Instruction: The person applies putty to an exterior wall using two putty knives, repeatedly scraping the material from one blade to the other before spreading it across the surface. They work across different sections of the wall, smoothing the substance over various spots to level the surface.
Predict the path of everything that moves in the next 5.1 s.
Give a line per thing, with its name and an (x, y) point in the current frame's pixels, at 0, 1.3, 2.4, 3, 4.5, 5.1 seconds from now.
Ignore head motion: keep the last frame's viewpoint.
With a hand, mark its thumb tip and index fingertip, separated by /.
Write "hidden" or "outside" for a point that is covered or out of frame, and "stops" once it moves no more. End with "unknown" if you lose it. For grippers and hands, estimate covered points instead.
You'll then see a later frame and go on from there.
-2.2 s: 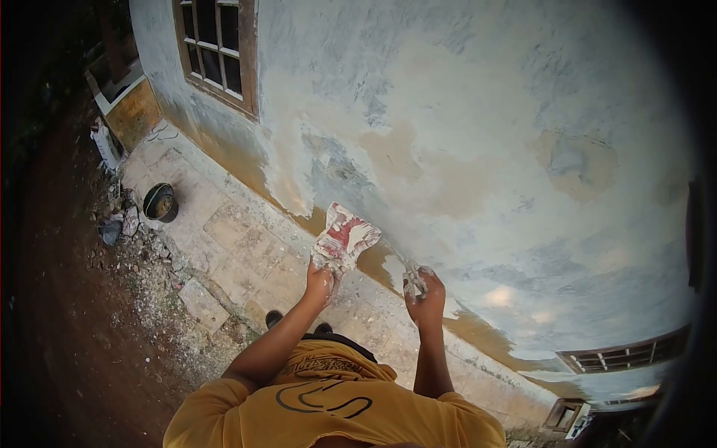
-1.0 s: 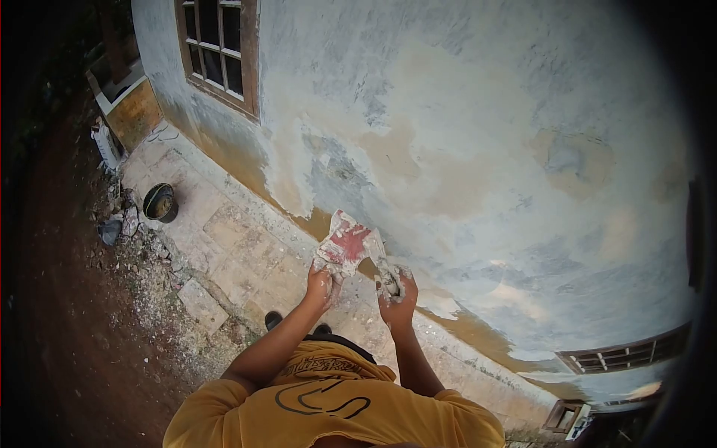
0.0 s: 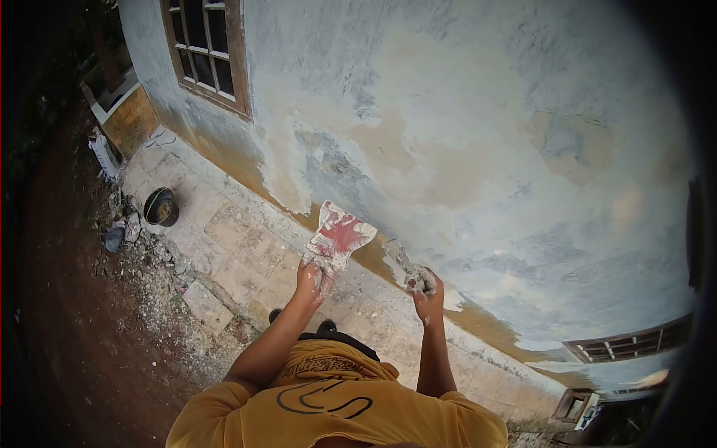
wide red plastic putty scraper: (339, 236) (325, 236) (283, 253) (288, 249) (318, 249) (320, 226)
metal putty knife with dark handle: (404, 265) (366, 252) (321, 181) (326, 177) (346, 169) (375, 246)
left hand: (324, 260)/(326, 239) (316, 263)/(314, 246) (282, 270)/(276, 261) (282, 264)/(277, 254) (311, 265)/(305, 253) (308, 247)/(308, 232)
right hand: (414, 283)/(416, 270) (373, 280)/(380, 264) (318, 189)/(323, 183) (324, 184)/(330, 179) (347, 176)/(350, 172) (373, 261)/(379, 249)

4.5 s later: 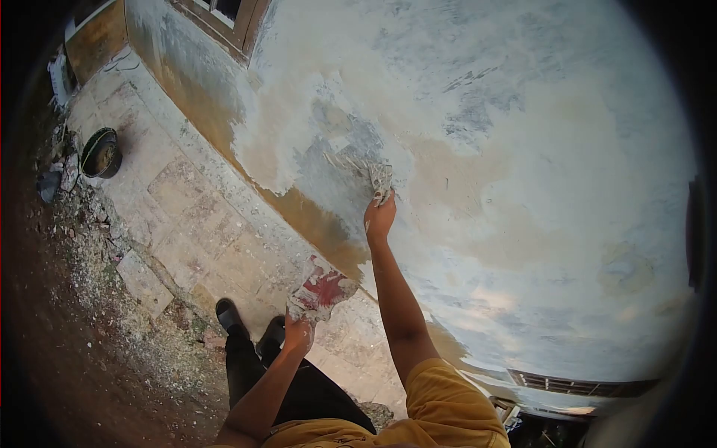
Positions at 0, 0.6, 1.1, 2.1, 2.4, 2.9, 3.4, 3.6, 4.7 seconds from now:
wide red plastic putty scraper: (320, 290) (358, 295) (369, 314) (307, 310) (292, 285) (271, 280) (262, 280) (261, 279) (287, 269)
metal putty knife with dark handle: (381, 184) (417, 320) (414, 352) (356, 317) (373, 300) (315, 197) (310, 172) (310, 170) (336, 259)
left hand: (310, 313)/(301, 292) (336, 324)/(339, 302) (349, 343)/(347, 316) (292, 348)/(293, 314) (280, 321)/(277, 289) (268, 302)/(260, 284) (257, 297)/(252, 283) (257, 295)/(251, 281) (277, 298)/(272, 277)
right hand: (381, 195)/(385, 190) (410, 338)/(420, 324) (416, 379)/(417, 367) (364, 344)/(367, 330) (363, 319)/(365, 299) (309, 205)/(312, 195) (302, 180)/(313, 171) (302, 177)/(312, 168) (341, 266)/(354, 251)

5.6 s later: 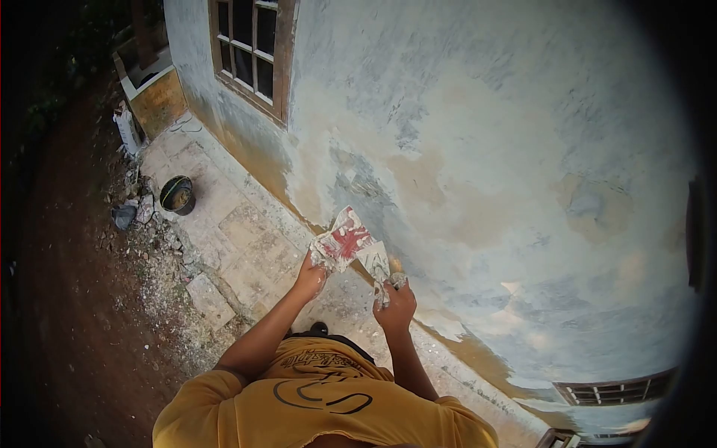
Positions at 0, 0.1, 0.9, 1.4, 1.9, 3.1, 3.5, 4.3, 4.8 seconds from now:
wide red plastic putty scraper: (342, 240) (340, 247) (337, 253) (352, 249) (361, 246) (378, 195) (370, 191) (350, 192) (338, 194)
metal putty knife with dark handle: (378, 269) (372, 272) (359, 252) (333, 255) (341, 262) (322, 265) (316, 278) (316, 285) (316, 289)
left hand: (325, 264)/(325, 240) (322, 272)/(324, 245) (322, 279)/(319, 252) (325, 267)/(328, 256) (331, 274)/(336, 262) (317, 274)/(320, 266) (314, 283)/(315, 276) (313, 290)/(316, 283) (312, 297)/(314, 290)
right hand: (379, 298)/(383, 283) (374, 303)/(379, 288) (362, 285)/(379, 264) (345, 288)/(359, 269) (360, 274)/(357, 262) (370, 215)/(370, 204) (362, 203)/(362, 195) (347, 205)/(346, 196) (334, 203)/(334, 197)

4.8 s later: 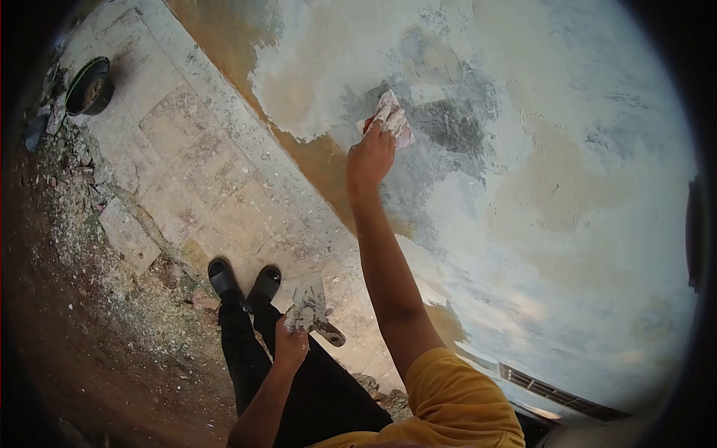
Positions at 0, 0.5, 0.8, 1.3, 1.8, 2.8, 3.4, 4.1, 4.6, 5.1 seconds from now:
wide red plastic putty scraper: (387, 120) (366, 117) (388, 106) (484, 143) (442, 157) (472, 171) (439, 122) (532, 369) (543, 399) (577, 386)
metal putty knife with dark handle: (310, 308) (307, 309) (309, 307) (311, 304) (318, 305) (333, 313) (325, 338) (476, 359) (502, 372) (517, 394)
left hand: (304, 324)/(308, 310) (303, 319)/(307, 310) (305, 322)/(307, 309) (310, 320)/(313, 305) (312, 317)/(315, 307) (328, 324)/(331, 312) (318, 356)/(322, 342) (458, 381)/(463, 367) (471, 402)/(487, 383) (496, 415)/(505, 401)
right hand: (371, 136)/(375, 123) (348, 131)/(350, 122) (363, 117)/(366, 113) (470, 175)/(480, 154) (432, 183)/(431, 165) (453, 195)/(456, 177) (410, 139)/(417, 122) (534, 379)/(539, 364) (541, 413)/(549, 394) (560, 411)/(570, 394)

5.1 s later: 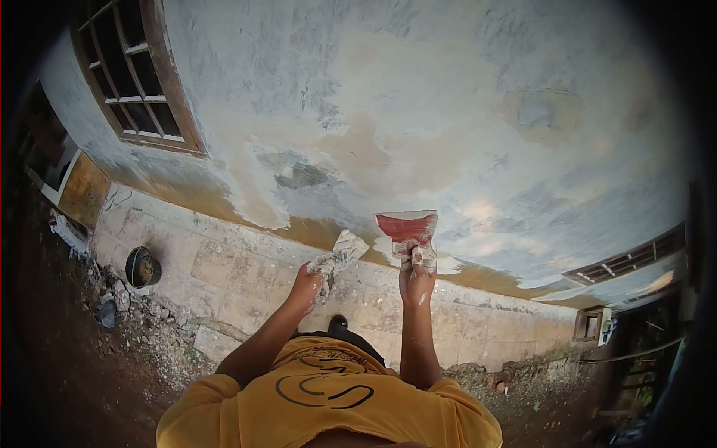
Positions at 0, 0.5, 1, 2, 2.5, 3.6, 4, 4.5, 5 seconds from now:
wide red plastic putty scraper: (408, 231) (403, 233) (406, 238) (409, 249) (400, 246) (411, 232) (423, 237) (408, 243) (432, 258)
metal putty knife with dark handle: (341, 258) (355, 245) (366, 246) (366, 239) (371, 245) (365, 235) (356, 236) (374, 238) (388, 247)
left hand: (325, 270)/(333, 263) (338, 262)/(345, 250) (351, 262)/(359, 250) (354, 254)/(360, 241) (367, 261)/(372, 250) (354, 254)/(358, 246) (348, 252)/(353, 240) (362, 260)/(370, 244) (379, 262)/(381, 250)
right hand: (415, 255)/(419, 239) (414, 244)/(407, 234) (413, 247)/(414, 240) (428, 260)/(428, 241) (417, 256)/(416, 241) (415, 249)/(412, 241) (434, 245)/(435, 237) (422, 255)/(422, 240) (443, 269)/(445, 257)

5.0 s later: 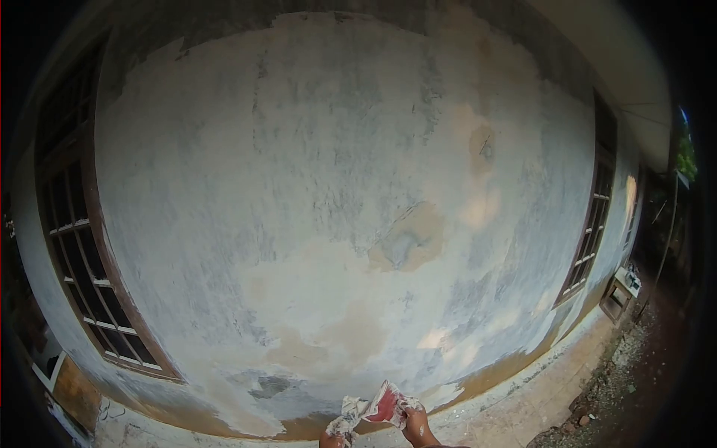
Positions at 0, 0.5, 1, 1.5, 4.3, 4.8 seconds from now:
wide red plastic putty scraper: (387, 405) (410, 411) (448, 396) (558, 195) hidden (486, 26)
metal putty knife with dark handle: (350, 414) (364, 413) (375, 415) (421, 379) hidden (352, 353)
left hand: (346, 428)/(347, 419) (366, 423)/(368, 416) (368, 424)/(373, 417) (417, 384)/(419, 379) unknown
right hand: (401, 408)/(398, 399) (424, 414)/(423, 406) (457, 405)/(460, 394) (563, 210)/(569, 199) unknown

